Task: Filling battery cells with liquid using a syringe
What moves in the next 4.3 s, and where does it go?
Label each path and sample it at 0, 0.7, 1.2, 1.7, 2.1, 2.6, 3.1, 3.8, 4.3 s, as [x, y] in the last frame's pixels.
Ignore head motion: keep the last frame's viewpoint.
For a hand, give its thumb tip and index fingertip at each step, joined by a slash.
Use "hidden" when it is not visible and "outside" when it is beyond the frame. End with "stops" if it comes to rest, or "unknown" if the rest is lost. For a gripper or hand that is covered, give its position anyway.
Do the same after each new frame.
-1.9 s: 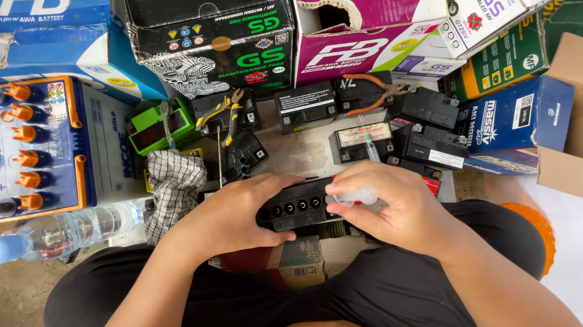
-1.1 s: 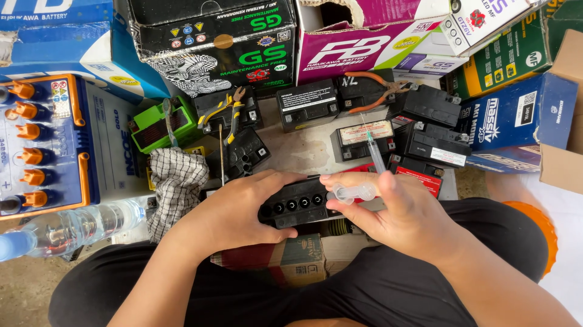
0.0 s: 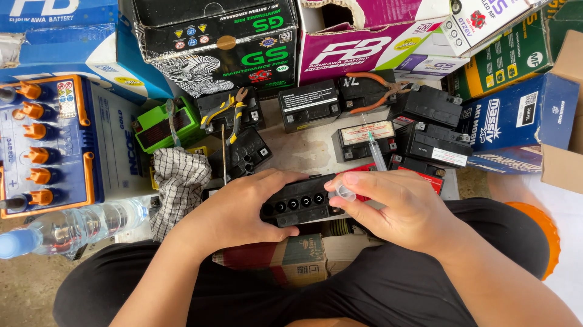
clear needleless syringe: [344, 192] [344, 192] [343, 195] [343, 196] [344, 196] [341, 195] [337, 202] [334, 203] hidden

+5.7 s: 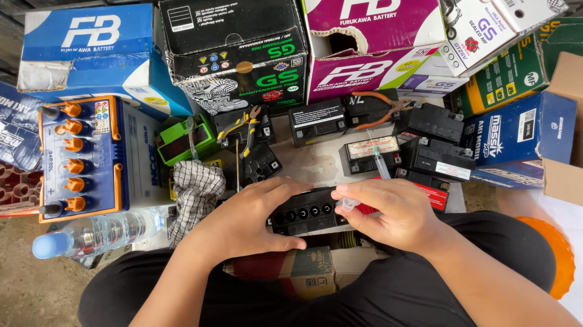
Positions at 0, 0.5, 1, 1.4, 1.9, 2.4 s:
left hand: [306, 254]/[308, 187] [289, 272]/[282, 248] [247, 314]/[237, 274] [257, 133]/[256, 119] [226, 163]/[226, 144] outside
right hand: [341, 202]/[336, 187] [342, 206]/[345, 187] [346, 200]/[346, 180] [348, 203]/[349, 182] [346, 204]/[347, 186] [345, 205]/[339, 184]

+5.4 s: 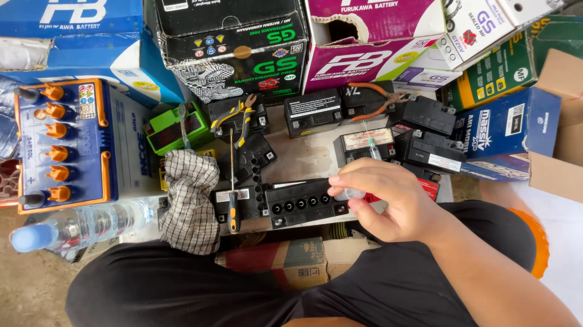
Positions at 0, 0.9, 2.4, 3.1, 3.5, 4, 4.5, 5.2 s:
clear needleless syringe: [351, 193] [360, 194] [362, 147] [360, 183] [389, 176] [469, 214] [531, 243] [500, 246]
left hand: outside/[143, 324] [306, 185]/[310, 177] [291, 230]/[294, 185] [286, 232]/[300, 175] [335, 238]/[339, 176] [509, 238]/[529, 218] [526, 259]/[523, 253] [473, 252]/[485, 251]
right hand: [354, 199]/[333, 182] [358, 202]/[342, 196] [359, 156]/[350, 150] [351, 210]/[327, 177] [385, 178]/[367, 160] [471, 217]/[497, 181] [509, 250]/[534, 234] [490, 251]/[507, 246]

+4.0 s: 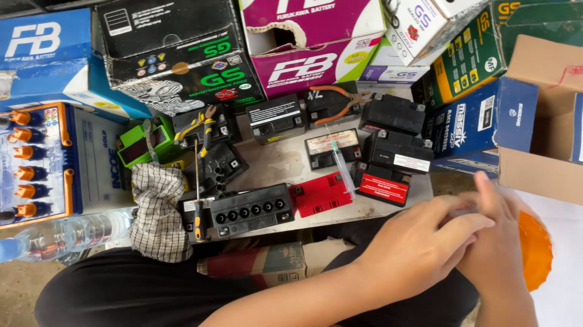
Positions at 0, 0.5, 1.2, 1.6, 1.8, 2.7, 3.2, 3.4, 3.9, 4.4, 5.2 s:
clear needleless syringe: [444, 215] [529, 247] [508, 250] [504, 250] [500, 248] [495, 246] [492, 245] [491, 245] [490, 246] [505, 245] [561, 243]
left hand: [466, 243]/[484, 221] [519, 265]/[516, 259] [478, 256]/[492, 255] [483, 251]/[487, 257] [488, 249]/[487, 255] [488, 248]/[485, 258] [476, 245]/[475, 248] [478, 247]/[479, 246] [472, 254]/[471, 258] [482, 256]/[479, 258] [364, 312]/[378, 294]
right hand: [451, 219]/[475, 179] [508, 255]/[533, 237] [494, 256]/[514, 250] [488, 257]/[502, 252] [486, 256]/[492, 254] [483, 255]/[486, 256] [480, 253]/[482, 252] [481, 253]/[482, 251] [482, 253]/[485, 248] [492, 255]/[499, 243] [547, 236]/outside

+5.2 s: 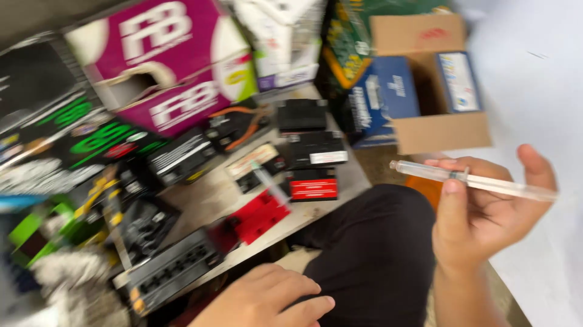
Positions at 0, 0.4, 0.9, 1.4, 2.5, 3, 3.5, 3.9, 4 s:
clear needleless syringe: [466, 178] [234, 208] [187, 223] [190, 235] [194, 238] [194, 238] [185, 231] [156, 242] [169, 239]
black battery with open cell holes: [175, 270] [175, 270] [180, 255] [177, 251] [177, 248] [177, 249] [175, 250] [162, 255] [161, 255]
left hand: [318, 320]/[324, 296] [199, 298]/[180, 232] [186, 286]/[178, 227] [183, 281]/[173, 226] [182, 278]/[169, 224] [180, 280]/[168, 227] [182, 285]/[166, 227] [160, 292]/[154, 230] [147, 287]/[145, 226]
right hand: [455, 175]/[529, 152] [237, 228]/[218, 165] [202, 238]/[153, 205] [195, 251]/[162, 234] [201, 250]/[160, 242] [195, 252]/[168, 240] [199, 244]/[155, 206] [196, 244]/[100, 244] [199, 244]/[130, 234]

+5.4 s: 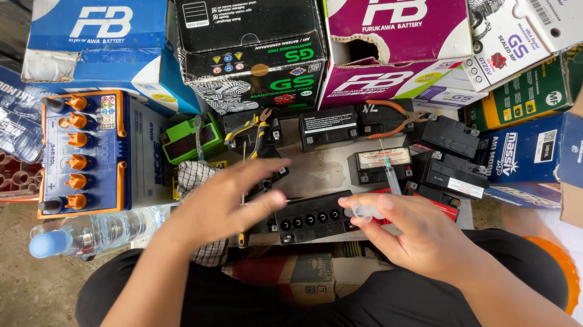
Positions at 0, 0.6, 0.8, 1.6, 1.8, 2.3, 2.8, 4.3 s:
clear needleless syringe: [364, 211] [361, 211] [357, 211] [360, 210] [360, 210] [358, 214] [370, 228] [370, 228]
checkered cloth: [200, 204] [197, 218] [190, 217] [200, 230] [199, 229] [193, 212] stops
left hand: [284, 207]/[285, 166] [175, 193]/[197, 180] [163, 188]/[178, 174] [216, 193]/[212, 177] [210, 197]/[206, 176] [268, 188]/[271, 172] [324, 234]/[329, 192] [317, 211]/[325, 190]
right hand: [361, 225]/[348, 203] [360, 224]/[361, 204] [358, 224]/[362, 202] [360, 223]/[367, 198] [360, 225]/[369, 194] [359, 229]/[368, 211] [356, 256]/[370, 194] [390, 166]/[395, 121]

